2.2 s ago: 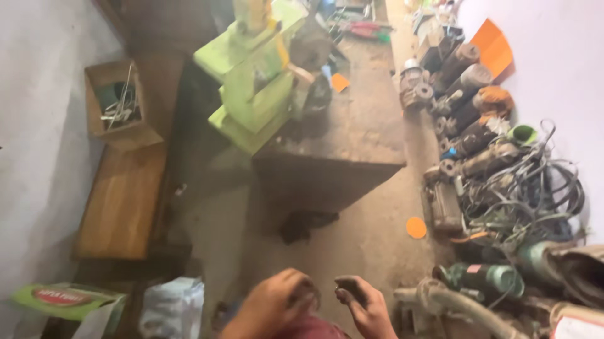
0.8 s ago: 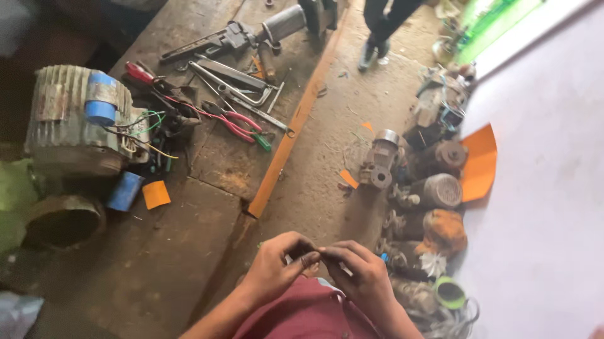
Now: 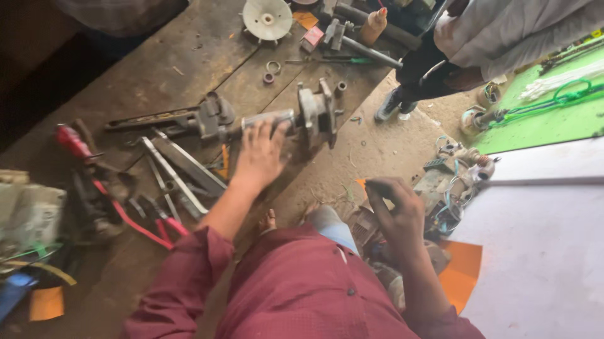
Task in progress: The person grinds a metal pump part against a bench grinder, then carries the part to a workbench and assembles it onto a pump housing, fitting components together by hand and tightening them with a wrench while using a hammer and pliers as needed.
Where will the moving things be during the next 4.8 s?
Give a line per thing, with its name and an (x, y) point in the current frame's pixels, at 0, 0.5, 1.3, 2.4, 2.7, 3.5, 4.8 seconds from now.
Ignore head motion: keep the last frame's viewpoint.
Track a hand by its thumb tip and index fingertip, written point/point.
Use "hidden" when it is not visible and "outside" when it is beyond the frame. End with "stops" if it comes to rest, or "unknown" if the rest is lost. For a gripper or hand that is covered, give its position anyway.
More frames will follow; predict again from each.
pump rotor with shaft and metal flange housing: (294, 120) (287, 117) (288, 114) (288, 119) (286, 111) (283, 107) (299, 108)
tiny metal shaft key: (368, 182) (333, 103) (333, 100) (334, 105) hidden hidden hidden
small metal-handled hammer: (359, 47) (359, 47) (359, 47) (359, 47) (359, 47) (342, 28) (375, 90)
left hand: (287, 155)/(284, 123) (274, 129)/(279, 102) (272, 122)/(279, 98) (275, 128)/(280, 101) (272, 121)/(273, 100) (275, 117)/(269, 95) (288, 111)/(290, 91)
right hand: (367, 192)/(368, 181) (339, 106)/(338, 100) (339, 102)/(334, 97) (348, 108)/(337, 99) (373, 78)/(365, 59) (353, 45)/(356, 36) (409, 101)/(394, 89)

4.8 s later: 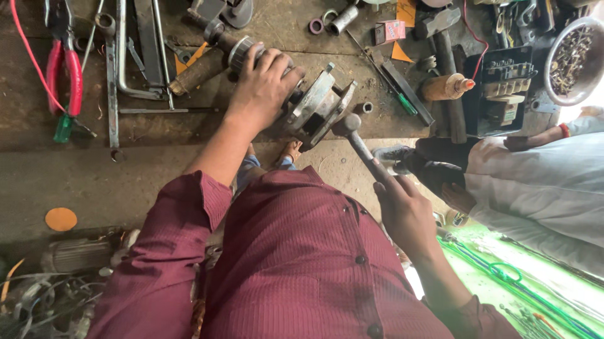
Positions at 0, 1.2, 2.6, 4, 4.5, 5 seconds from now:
small metal-handled hammer: (363, 151) (419, 108) (391, 91) stops
oil squeeze bottle with red nozzle: (445, 88) (445, 88) (448, 86) (380, 142) (448, 94) (444, 94)
left hand: (281, 85)/(300, 69) (269, 123)/(284, 81) (240, 178)/(230, 161) (208, 145)/(205, 123) (213, 151)/(207, 129) (233, 167)/(224, 149)
right hand: (377, 190)/(377, 167) (411, 149)/(420, 125) (435, 101)/(457, 75) (372, 154)/(393, 127) (433, 97)/(466, 90) (417, 2)/outside

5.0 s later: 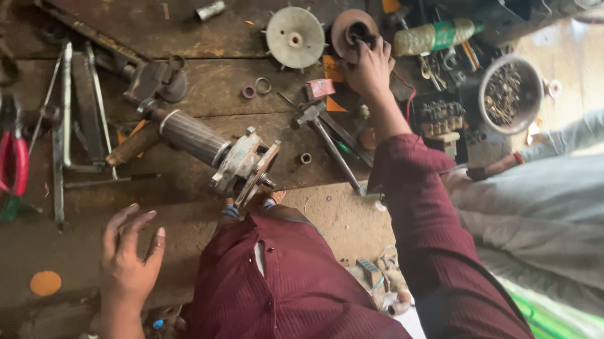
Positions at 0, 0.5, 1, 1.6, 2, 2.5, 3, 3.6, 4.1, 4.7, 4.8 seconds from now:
pump rotor with shaft and metal flange housing: (220, 153) (220, 153) (216, 155) (237, 168) (239, 165) (241, 168) (242, 169) (242, 166) (232, 160) (266, 179) (237, 165)
round rusty pump impeller: (355, 34) (376, 49) (358, 203) (286, 198) (281, 196) (279, 196) (281, 195) (284, 197) (274, 190) (256, 188) (211, 174)
left hand: (160, 233)/(149, 217) (153, 255)/(139, 244) (211, 139)/(203, 125) (220, 138)/(208, 142) (222, 140)/(208, 143) (222, 141)/(209, 144) (227, 141)/(211, 144) (226, 142)/(217, 138) (217, 147)/(232, 136) (271, 184)/(268, 146) (263, 182)/(256, 139)
right hand: (340, 62)/(359, 35) (377, 62)/(384, 47) (378, 247)/(368, 172) (279, 234)/(315, 181) (271, 234)/(312, 175) (264, 232)/(313, 176) (266, 237)/(316, 175) (270, 241)/(313, 177) (257, 235)/(309, 170) (275, 252)/(301, 132) (244, 236)/(253, 106)

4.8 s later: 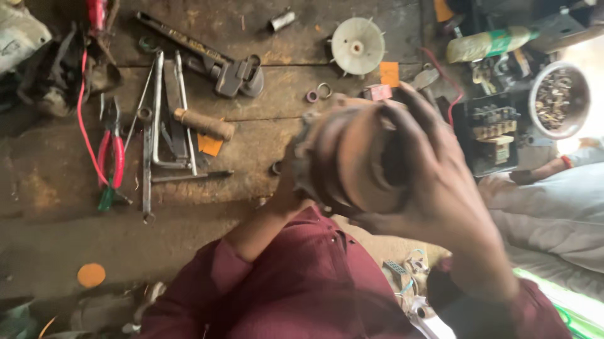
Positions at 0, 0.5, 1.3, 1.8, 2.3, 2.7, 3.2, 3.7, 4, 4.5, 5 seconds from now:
pump rotor with shaft and metal flange housing: (309, 160) (298, 199) (313, 176) (311, 125) (310, 94) (315, 143) (322, 200) (308, 215) (317, 217) (317, 189) (317, 189)
small metal-handled hammer: (380, 141) (380, 141) (380, 141) (380, 141) (380, 141) (380, 141) (380, 141) (380, 141) (380, 139) (387, 134) (408, 127)
round rusty pump impeller: (361, 158) (322, 158) (271, 179) (287, 181) (303, 161) (313, 152) (323, 154) (331, 170) (329, 156) stops
short steel pipe sleeve: (281, 21) (281, 21) (281, 21) (275, 31) (336, 167) (320, 152) (337, 150) (348, 167) (350, 168) (334, 145) (325, 144)
left hand: (336, 176)/(333, 136) (309, 139)/(303, 90) (256, 225)/(230, 116) (284, 207)/(237, 121) (311, 209)/(262, 117) (323, 202)/(270, 106) (335, 199)/(289, 102) (372, 191)/(356, 143) (377, 191)/(361, 150) (365, 176)/(346, 134) (359, 170)/(349, 129)
right hand: (358, 217)/(391, 102) (319, 222)/(323, 96) (352, 93)/(346, 73) (278, 34)/(273, 25) (358, 154)/(373, 132) (335, 158)/(343, 151) (382, 182)/(378, 105) (398, 194)/(386, 136) (396, 154)/(404, 142) (399, 161)/(410, 150) (460, 209)/(462, 153)

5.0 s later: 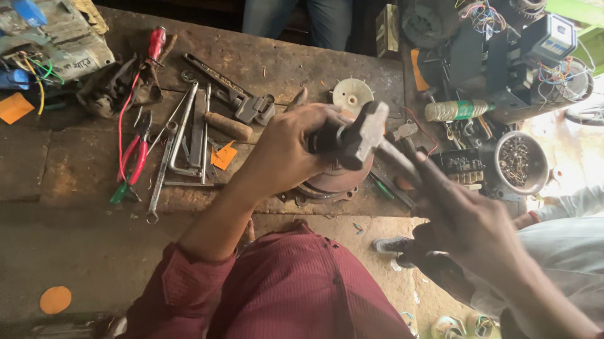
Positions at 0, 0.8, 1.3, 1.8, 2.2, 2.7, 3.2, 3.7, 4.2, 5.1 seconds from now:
small metal-handled hammer: (392, 153) (434, 142) (382, 155) (380, 154) (385, 154) (423, 130) (529, 101) (595, 83) hidden hidden
short steel pipe sleeve: (327, 139) (333, 137) (321, 138) (321, 141) (326, 138) (323, 133) (325, 136) (323, 137) (324, 140) (339, 146)
left hand: (351, 159)/(345, 127) (347, 158)/(338, 126) (347, 159)/(342, 124) (346, 162)/(339, 131) (344, 163)/(343, 127) (334, 154)/(331, 120) (341, 162)/(332, 124) (337, 157)/(325, 127) (335, 158)/(326, 130) (350, 165)/(340, 137)
right hand: (431, 212)/(430, 165) (450, 213)/(443, 174) (439, 212)/(429, 170) (439, 216)/(426, 173) (451, 220)/(457, 183) (442, 222)/(438, 176) (461, 221)/(460, 164) (435, 218)/(428, 162) (437, 219)/(430, 162) (464, 229)/(468, 163)

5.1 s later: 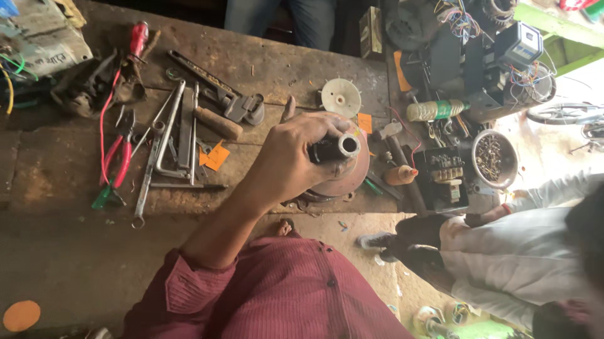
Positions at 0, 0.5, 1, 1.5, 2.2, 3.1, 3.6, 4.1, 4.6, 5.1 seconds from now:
small metal-handled hammer: hidden hidden hidden hidden (419, 149) (408, 160) (401, 159) (390, 155) (399, 161) (384, 180)
short steel pipe sleeve: (339, 148) (336, 150) (333, 143) (333, 142) (331, 142) (339, 160) (334, 156) (326, 155) (328, 159) (330, 147)
left hand: (350, 166)/(340, 139) (348, 165)/(338, 140) (343, 159)/(334, 131) (346, 160)/(334, 134) (350, 158)/(340, 118) (354, 170)/(353, 136) (351, 167)/(341, 141) (339, 170)/(333, 142) (342, 172)/(336, 135) (342, 162)/(338, 126)
right hand: (454, 224)/(458, 163) (450, 228)/(454, 168) (440, 224)/(440, 162) (464, 214)/(477, 148) (455, 205)/(455, 157) (451, 212)/(445, 162) (448, 211)/(443, 167) (448, 212)/(443, 166) (442, 213)/(438, 169) (442, 223)/(439, 172)

